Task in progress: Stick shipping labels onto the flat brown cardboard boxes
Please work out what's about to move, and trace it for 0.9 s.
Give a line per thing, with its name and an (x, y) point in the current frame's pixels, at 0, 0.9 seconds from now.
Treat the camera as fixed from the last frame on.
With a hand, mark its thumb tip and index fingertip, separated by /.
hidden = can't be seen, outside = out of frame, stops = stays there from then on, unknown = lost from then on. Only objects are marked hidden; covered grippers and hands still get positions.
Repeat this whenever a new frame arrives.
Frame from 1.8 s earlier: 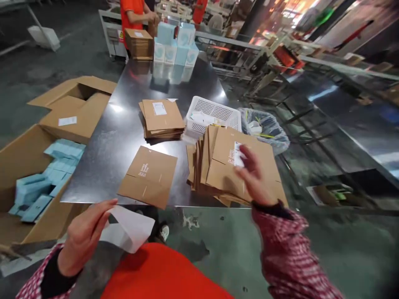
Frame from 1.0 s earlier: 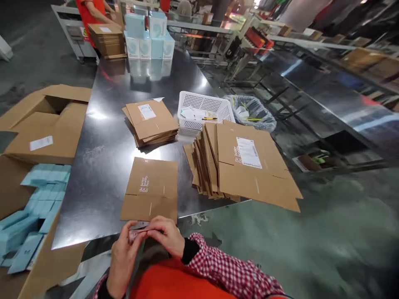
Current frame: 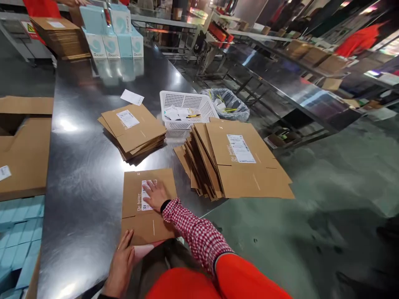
flat brown cardboard box: (150, 205) (249, 171)
white shipping label: (148, 195) (237, 151)
strip of labels on backing paper: (142, 252) outside
left hand: (134, 246)/(137, 251) outside/(147, 287)
right hand: (147, 195)/(148, 182) (287, 154)/(281, 139)

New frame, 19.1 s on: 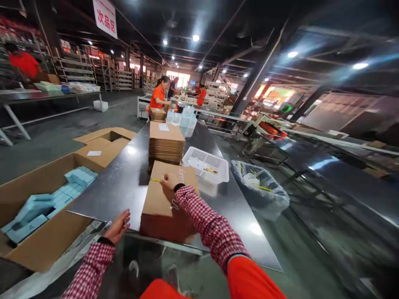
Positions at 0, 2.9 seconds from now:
yellow packing strap: (156, 180) (178, 185)
left hand: (128, 211)/(129, 210) (142, 202)/(141, 204)
right hand: (161, 183)/(166, 184) (140, 189)/(140, 193)

